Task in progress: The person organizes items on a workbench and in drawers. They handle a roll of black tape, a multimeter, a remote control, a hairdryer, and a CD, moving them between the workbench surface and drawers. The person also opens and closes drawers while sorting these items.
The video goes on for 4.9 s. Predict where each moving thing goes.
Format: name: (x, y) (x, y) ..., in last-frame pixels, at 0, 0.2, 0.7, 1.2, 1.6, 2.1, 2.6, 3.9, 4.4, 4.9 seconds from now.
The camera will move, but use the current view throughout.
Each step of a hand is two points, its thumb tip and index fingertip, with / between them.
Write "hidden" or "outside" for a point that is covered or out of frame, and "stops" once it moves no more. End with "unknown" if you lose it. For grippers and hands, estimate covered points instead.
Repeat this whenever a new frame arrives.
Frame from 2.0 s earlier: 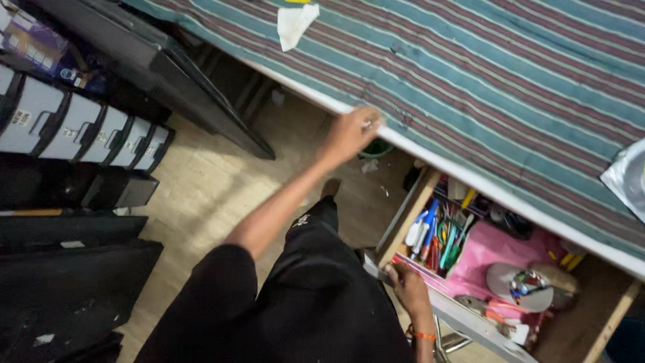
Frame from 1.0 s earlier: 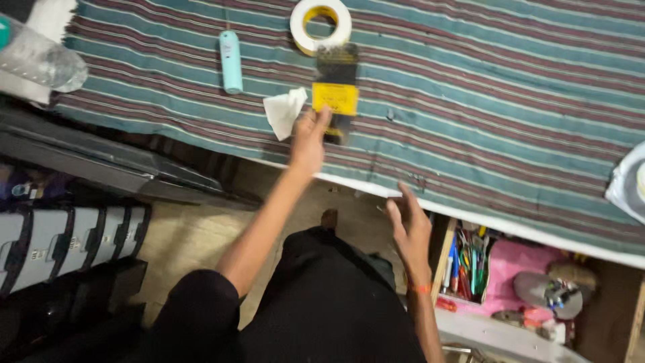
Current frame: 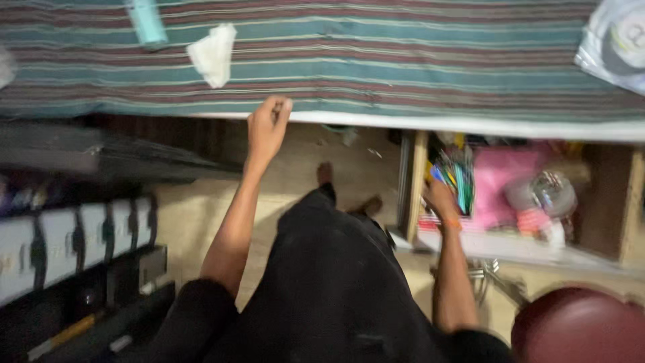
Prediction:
light blue rotary tool with metal rod: (147, 22) (147, 22) (159, 6) (472, 199) (476, 230) (467, 214) stops
white tissue: (214, 55) (214, 55) (214, 55) (214, 55) (214, 55) (206, 43) (414, 207) (426, 209) (433, 196) (433, 196)
left hand: (288, 101)/(286, 102) (190, 31)/(183, 33) (177, 9)/(156, 10) (438, 213)/(454, 176) (288, 57)/(260, 36) (211, 51)/(196, 40) (411, 220)/(416, 203) (391, 254)/(394, 239) (392, 255)/(395, 239) (390, 247)/(387, 232)
right hand: (414, 175)/(419, 178) (413, 185)/(412, 186) (434, 180)/(437, 176) (468, 193)/(470, 194) (489, 213)/(532, 228) (495, 207)/(502, 211) (408, 202)/(408, 190) (429, 204)/(433, 190) (426, 198)/(430, 198) (479, 153)/(475, 146)

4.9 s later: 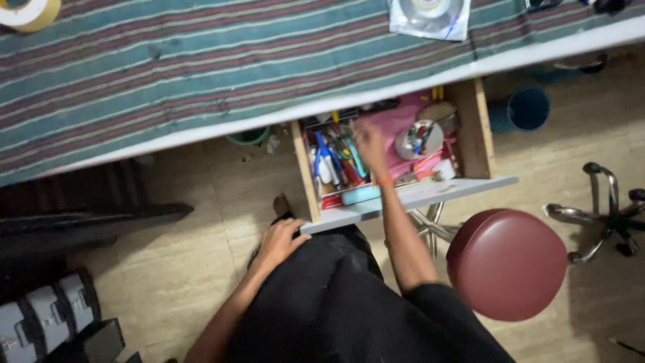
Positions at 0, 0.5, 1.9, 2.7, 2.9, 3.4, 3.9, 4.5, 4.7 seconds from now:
wooden tool drawer with pink lining: (393, 156) (385, 156) (396, 140) (396, 140) (396, 140) (380, 151) (382, 158) (375, 167) (369, 170)
small dark blue part: hidden hidden outside outside outside (549, 77) (432, 125) hidden hidden
left hand: (309, 237)/(304, 224) (320, 216)/(308, 207) (416, 24)/(399, 12) (377, 9)/outside (414, 92)/(409, 108) (443, 155)/(426, 167) (443, 196)/(433, 194) (429, 194)/(418, 192) (417, 192)/(406, 188)
right hand: (355, 127)/(351, 122) (417, 68)/(427, 53) (559, 1)/outside outside outside (535, 70)/(533, 73) (414, 125)/(416, 113) (508, 67)/(501, 64) outside

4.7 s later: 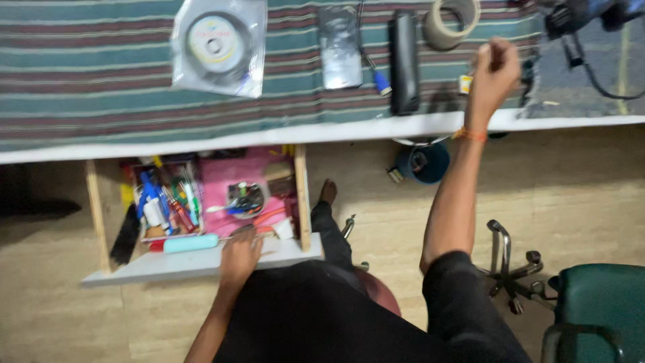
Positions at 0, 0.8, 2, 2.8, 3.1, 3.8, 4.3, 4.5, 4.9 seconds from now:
wooden tool drawer with pink lining: (202, 212) (205, 210) (210, 198) (210, 198) (210, 198) (210, 198) (210, 198) (206, 194) (204, 193)
blue and black cordless drill: (595, 14) (586, 38) (191, 195) (212, 182) (219, 181) (228, 181) stops
wide paintbrush with red handle: (280, 182) (280, 182) (280, 182) (280, 182) (281, 187) (269, 187) (236, 194) (219, 189) (219, 189)
left hand: (260, 239)/(253, 232) (253, 233)/(246, 228) (155, 195)/(181, 192) (208, 171)/(216, 159) (213, 175)/(220, 161) (218, 175)/(210, 172) (213, 186)/(207, 172) (214, 190)/(209, 168) (216, 190)/(215, 176)
right hand: (487, 34)/(490, 31) (602, 40)/(596, 38) (190, 236)/(211, 201) (265, 228)/(276, 215) (289, 209)/(292, 207) (284, 214)/(293, 213) (283, 219)/(286, 212) (278, 244)/(280, 241) (274, 212)/(278, 207)

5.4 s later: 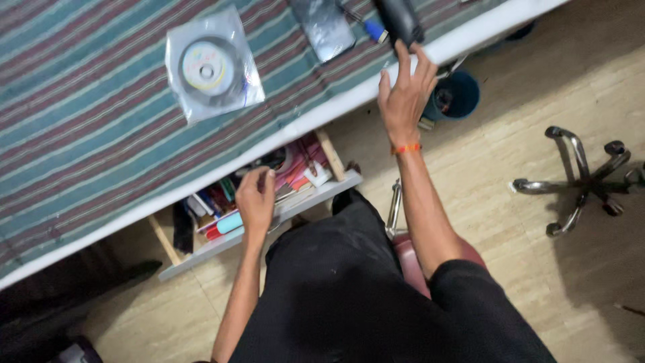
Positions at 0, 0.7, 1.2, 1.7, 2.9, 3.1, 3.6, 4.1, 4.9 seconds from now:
black remote with coloured buttons: (399, 18) (426, 48) (535, 113) outside outside outside outside outside outside
black remote with white buttons: hidden (439, 37) (545, 111) outside outside outside outside hidden hidden
left hand: (271, 171)/(268, 168) (385, 74)/(380, 63) outside outside outside outside outside outside outside
right hand: (381, 75)/(397, 48) (448, 82)/(442, 64) (530, 147)/(527, 136) outside outside outside outside outside outside

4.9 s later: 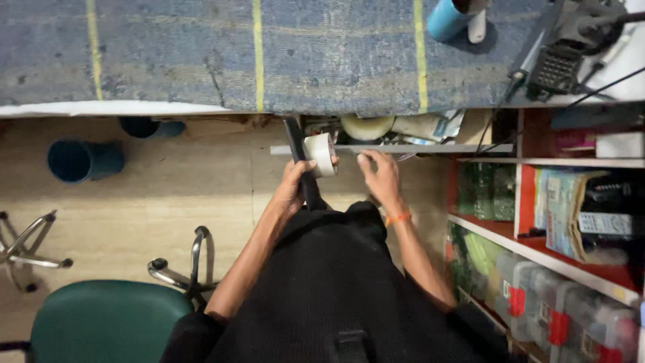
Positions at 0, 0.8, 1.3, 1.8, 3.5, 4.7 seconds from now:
black remote with coloured buttons: (301, 161) (327, 178) (332, 169) (313, 187) hidden (357, 193)
beige tape roll: (321, 154) (448, 159) stops
wooden drawer of tapes and packets: (393, 136) (397, 173) stops
left hand: (313, 165)/(325, 155) (332, 184)/(337, 179) (347, 171)/(342, 169) (345, 191)/(349, 173) (379, 175)/(377, 178) (391, 180)/(389, 165)
right hand: (360, 157)/(362, 151) (427, 156)/(453, 142) (428, 157)/(450, 145) (404, 157)/(411, 137) unknown

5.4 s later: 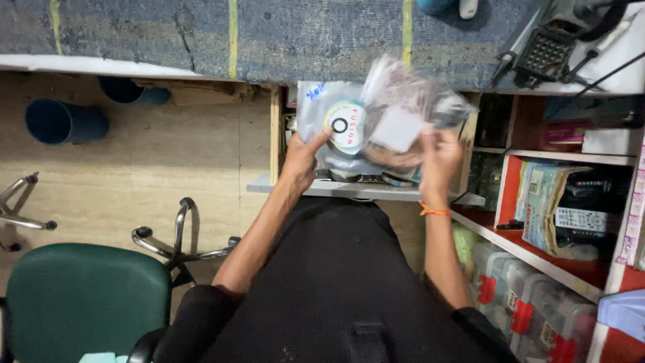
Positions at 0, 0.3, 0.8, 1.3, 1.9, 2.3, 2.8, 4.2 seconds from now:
small Fusion pouch with black tape roll: (338, 126) (334, 118) (327, 120) (321, 133) (358, 142) (363, 155) hidden hidden
silver Fusion pouch with white label: (408, 119) (445, 109) (445, 115) (401, 128) (513, 120) (460, 119) (347, 133) (186, 167)
left hand: (329, 132)/(328, 123) (316, 122)/(313, 114) (309, 120)/(308, 111) (305, 135)/(304, 130) (344, 144)/(343, 137) (337, 165)/(332, 164) (316, 132)/(324, 132) (187, 180)/(176, 175)
right hand: (426, 128)/(428, 134) (467, 130)/(476, 119) (464, 137)/(472, 130) (425, 150)/(431, 153) (509, 154)/(521, 159) (468, 146)/(476, 151) (373, 143)/(374, 138) (171, 158)/(162, 166)

